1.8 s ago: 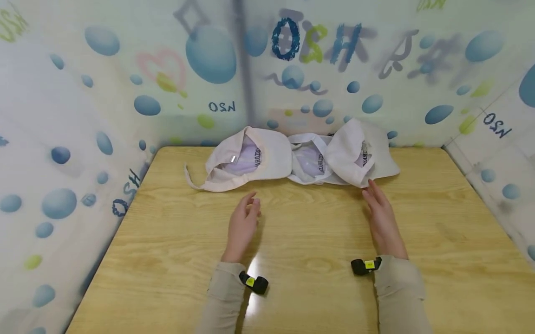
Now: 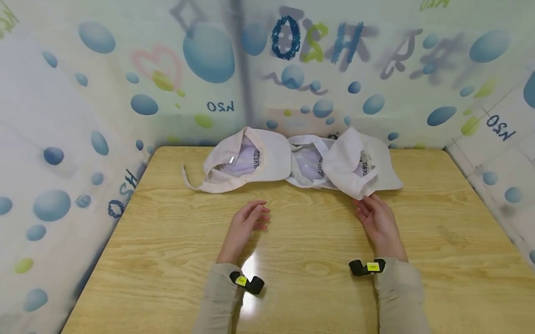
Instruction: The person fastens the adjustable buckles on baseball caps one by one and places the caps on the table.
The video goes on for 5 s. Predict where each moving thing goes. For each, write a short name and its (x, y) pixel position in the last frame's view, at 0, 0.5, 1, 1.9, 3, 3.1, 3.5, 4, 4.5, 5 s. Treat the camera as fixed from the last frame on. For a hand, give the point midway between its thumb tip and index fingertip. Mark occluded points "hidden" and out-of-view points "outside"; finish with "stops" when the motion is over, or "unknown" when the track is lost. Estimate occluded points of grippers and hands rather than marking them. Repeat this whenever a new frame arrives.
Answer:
white baseball cap with black lettering: (359, 163) (347, 165) (323, 174) (307, 190) (302, 194) (301, 195) (295, 203) (298, 211) stops
left hand: (259, 204) (259, 204) (265, 207) (274, 217) (264, 211) (262, 210) (251, 205) (261, 205) (266, 206) (263, 202)
right hand: (359, 192) (351, 191) (329, 197) (275, 218) (334, 198) (337, 198) (334, 201) (325, 229) (330, 205) (330, 205)

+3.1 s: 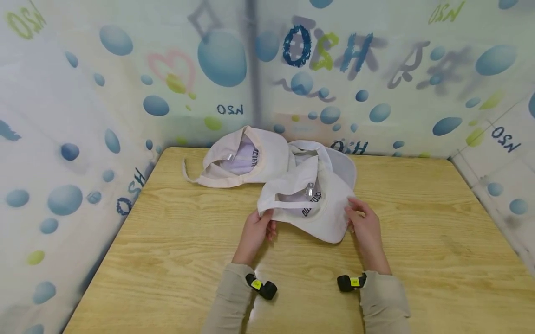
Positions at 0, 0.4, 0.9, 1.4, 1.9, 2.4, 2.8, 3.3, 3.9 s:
white baseball cap with black lettering: (308, 199) (302, 206) (304, 215) (309, 215) (307, 213) (305, 191) (304, 180) (308, 197) (303, 208)
left hand: (268, 213) (258, 207) (268, 207) (273, 208) (269, 204) (268, 206) (269, 209) (263, 212) (265, 204)
right hand: (343, 203) (339, 206) (331, 233) (335, 209) (336, 210) (339, 204) (339, 206) (340, 212) (336, 206)

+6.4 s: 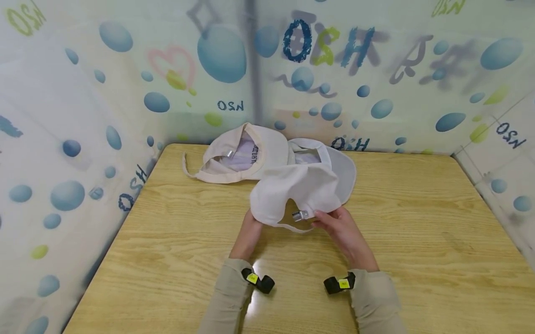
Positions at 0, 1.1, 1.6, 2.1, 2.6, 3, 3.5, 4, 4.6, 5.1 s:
left hand: (265, 204) (306, 244) (316, 251) (305, 239) (289, 225) (281, 222) (279, 221) (280, 220) (280, 218) (278, 216)
right hand: (311, 208) (322, 203) (321, 202) (322, 206) (319, 207) (313, 209) (308, 209) stops

